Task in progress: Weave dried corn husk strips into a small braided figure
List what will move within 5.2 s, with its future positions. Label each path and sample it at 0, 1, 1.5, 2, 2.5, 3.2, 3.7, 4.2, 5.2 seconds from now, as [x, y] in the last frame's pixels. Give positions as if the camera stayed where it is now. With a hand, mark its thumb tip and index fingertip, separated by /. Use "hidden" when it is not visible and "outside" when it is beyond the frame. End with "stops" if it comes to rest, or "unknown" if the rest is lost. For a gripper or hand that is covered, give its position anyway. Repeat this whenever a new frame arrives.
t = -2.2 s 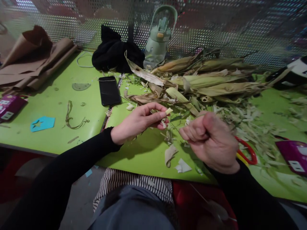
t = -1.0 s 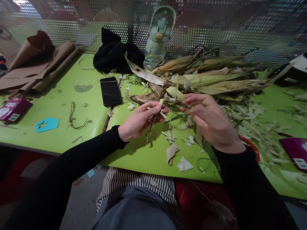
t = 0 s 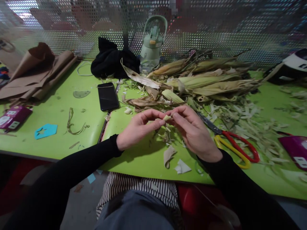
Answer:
small braided corn husk figure: [166, 120] [168, 128] [166, 127] [164, 124] [166, 129] [168, 131] [166, 128] [164, 123] [164, 127]
left hand: [168, 122]/[167, 120] [170, 128]/[167, 125] [168, 126]/[164, 121] [164, 125]/[162, 120] [166, 126]/[161, 126] [164, 127]/[166, 124] [166, 126]/[159, 125] [161, 117]/[157, 120] [158, 122]/[153, 123]
right hand: [172, 112]/[169, 115] [165, 118]/[165, 120] [164, 119]/[166, 120] [163, 121]/[163, 124] [164, 121]/[164, 127] [165, 120]/[172, 128] [165, 121]/[170, 129] [165, 120]/[166, 122] [182, 109]/[184, 120]

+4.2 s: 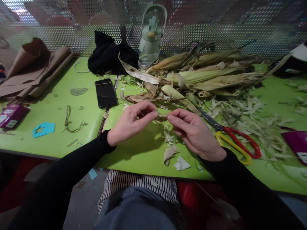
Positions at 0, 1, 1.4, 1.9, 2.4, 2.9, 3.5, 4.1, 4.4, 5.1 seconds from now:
small braided corn husk figure: [163, 119] [163, 123] [164, 127] [164, 126] [165, 126] [165, 125] [163, 123] [160, 121] [159, 120] [163, 124]
left hand: [159, 113]/[156, 116] [157, 119]/[151, 120] [162, 117]/[157, 122] [160, 119]/[156, 124] [168, 118]/[162, 122] [171, 122]/[162, 126] [166, 120]/[158, 118] [159, 121]/[161, 117] [161, 118]/[158, 109] [158, 116]/[169, 115]
right hand: [164, 116]/[165, 119] [182, 104]/[184, 116] [175, 106]/[180, 121] [171, 120]/[172, 128] [172, 111]/[172, 119] [170, 113]/[169, 110] [165, 121]/[165, 122] [162, 123]/[163, 124] [157, 123]/[160, 118] [163, 122]/[164, 125]

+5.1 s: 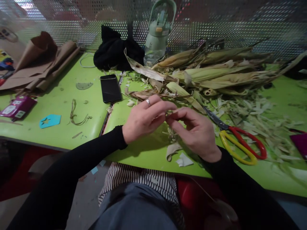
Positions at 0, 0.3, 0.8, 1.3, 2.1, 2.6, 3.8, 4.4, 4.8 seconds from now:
small braided corn husk figure: [168, 119] [166, 119] [171, 118] [169, 122] [173, 128] [164, 115] [178, 123] [188, 124] [183, 123]
left hand: [163, 112]/[175, 110] [163, 111]/[173, 103] [164, 114]/[175, 109] [168, 117]/[173, 113] [172, 117]/[168, 117] [161, 100]/[156, 103] [182, 103]/[183, 115] [171, 76]/[169, 75] [183, 124]/[174, 131]
right hand: [169, 117]/[169, 120] [167, 113]/[163, 111] [172, 110]/[172, 115] [170, 114]/[171, 118] [174, 119]/[177, 122] [175, 116]/[179, 120] [184, 109]/[184, 115] [192, 104]/[191, 112] [186, 104]/[188, 106]

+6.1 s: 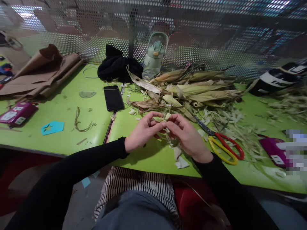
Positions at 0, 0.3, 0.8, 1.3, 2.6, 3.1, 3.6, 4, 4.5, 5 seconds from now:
small braided corn husk figure: [164, 121] [163, 126] [164, 127] [164, 129] [165, 122] [163, 122] [163, 121] [163, 122] [164, 123] [165, 124]
red and yellow handled scissors: [216, 137] [216, 137] [216, 137] [217, 139] [201, 157] [196, 154] [196, 153] [196, 154] [198, 156] [198, 158]
left hand: [169, 123]/[165, 119] [167, 119]/[161, 124] [169, 126]/[163, 127] [168, 128]/[162, 128] [165, 124]/[157, 117] [164, 125]/[157, 118] [165, 125]/[157, 118] [165, 125]/[157, 118] [164, 126]/[159, 119] [164, 128]/[161, 121]
right hand: [164, 119]/[166, 122] [165, 123]/[166, 125] [189, 125]/[188, 127] [217, 144]/[219, 142] [195, 167]/[194, 151] [188, 161]/[192, 149] [189, 157]/[194, 149] [190, 159]/[193, 150] [192, 160]/[195, 152] [195, 164]/[195, 152]

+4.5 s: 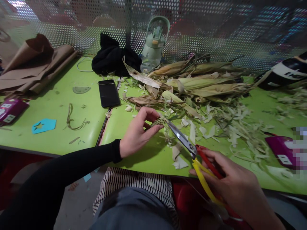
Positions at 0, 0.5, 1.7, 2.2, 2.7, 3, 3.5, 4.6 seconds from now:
small braided corn husk figure: [162, 121] [163, 122] [163, 125] [165, 126] [167, 122] [169, 128] [169, 129] [165, 131]
red and yellow handled scissors: [198, 157] [198, 158] hidden [199, 157] [202, 158] [204, 159] [203, 161] hidden
left hand: [162, 125]/[156, 117] [162, 126]/[158, 118] [164, 130]/[161, 118] [166, 131]/[162, 119] [166, 124]/[166, 121] [173, 126]/[168, 133] [169, 128]/[165, 134] [171, 128]/[163, 133]

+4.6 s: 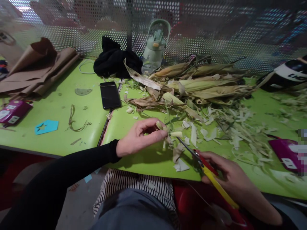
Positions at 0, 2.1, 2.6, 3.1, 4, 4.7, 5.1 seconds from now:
red and yellow handled scissors: hidden [216, 156] hidden hidden [207, 171] [207, 165] [196, 132]
left hand: [172, 131]/[164, 136] [169, 131]/[165, 133] [169, 133]/[167, 134] [170, 133]/[166, 136] [178, 145]/[165, 147] [170, 128]/[160, 140] [171, 130]/[166, 127]

